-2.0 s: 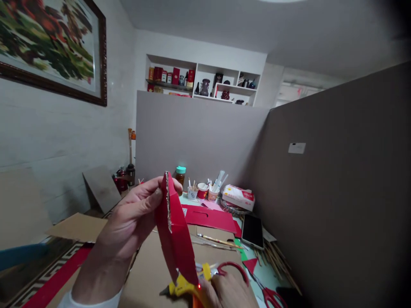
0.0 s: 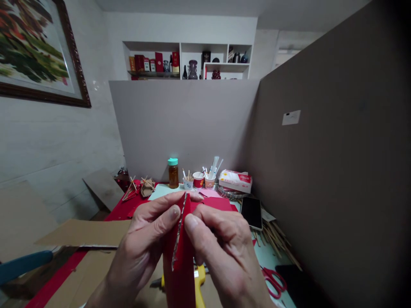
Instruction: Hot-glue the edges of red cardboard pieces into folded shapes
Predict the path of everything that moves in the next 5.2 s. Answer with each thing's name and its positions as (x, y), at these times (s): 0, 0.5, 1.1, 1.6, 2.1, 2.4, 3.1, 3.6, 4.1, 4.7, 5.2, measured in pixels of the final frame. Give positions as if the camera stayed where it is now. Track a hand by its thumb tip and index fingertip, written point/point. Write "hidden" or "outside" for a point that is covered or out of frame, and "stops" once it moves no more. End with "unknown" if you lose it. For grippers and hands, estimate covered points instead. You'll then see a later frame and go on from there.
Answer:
folded red cardboard piece: (179, 252) (175, 258) (169, 264) (172, 262) (173, 264) (175, 262) (175, 263) (170, 258) (177, 258) (174, 260) (172, 255)
left hand: (186, 204)/(184, 193) (180, 201)/(182, 197) (184, 206)/(185, 199) (187, 208)/(183, 196) (185, 200)/(187, 191) (184, 197)/(185, 191) (185, 197)/(184, 198) (176, 190)/(173, 192) (169, 190)/(174, 196) (165, 190)/(177, 197) (165, 191)/(176, 198)
right hand: (190, 212)/(203, 257) (183, 219)/(205, 255) (179, 219)/(198, 258) (180, 214)/(194, 252) (180, 209)/(195, 245) (180, 207)/(197, 241) (179, 208)/(195, 235) (174, 217)/(188, 245) (174, 218)/(187, 248) (171, 221)/(182, 251) (171, 220)/(182, 248)

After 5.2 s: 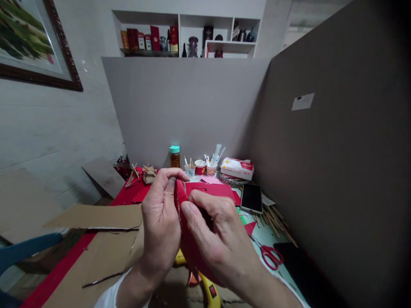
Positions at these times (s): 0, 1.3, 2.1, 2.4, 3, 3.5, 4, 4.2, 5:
folded red cardboard piece: (187, 235) (191, 237) (188, 240) (179, 234) (177, 230) (174, 226) (170, 223) (167, 219) (161, 218)
left hand: (175, 175)/(188, 182) (181, 171)/(191, 172) (188, 181)/(191, 171) (183, 178)/(185, 168) (180, 177)/(183, 168) (174, 173)/(176, 165) (171, 171)/(172, 163) (166, 168)/(167, 161) (154, 166)/(156, 156)
right hand: (184, 203)/(197, 228) (186, 194)/(203, 220) (185, 195)/(198, 223) (180, 199)/(194, 224) (179, 202)/(192, 223) (177, 202)/(188, 223) (175, 202)/(181, 219) (178, 203)/(174, 198) (198, 191)/(197, 213)

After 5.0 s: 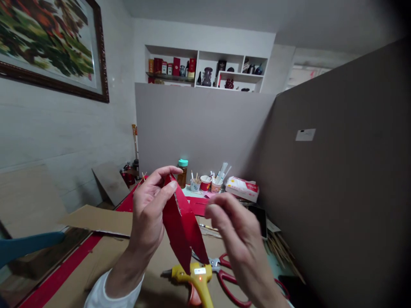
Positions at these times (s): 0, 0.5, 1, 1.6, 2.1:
folded red cardboard piece: (180, 224) (194, 244) (191, 242) (190, 219) (211, 201)
left hand: (178, 179)/(180, 171) (183, 190)/(195, 185) (179, 180)/(195, 185) (176, 182)/(199, 186) (213, 206)/(208, 168)
right hand: (214, 205)/(211, 224) (190, 221)/(201, 244) (187, 222)/(197, 246) (187, 228)/(202, 248) (217, 199)/(218, 222)

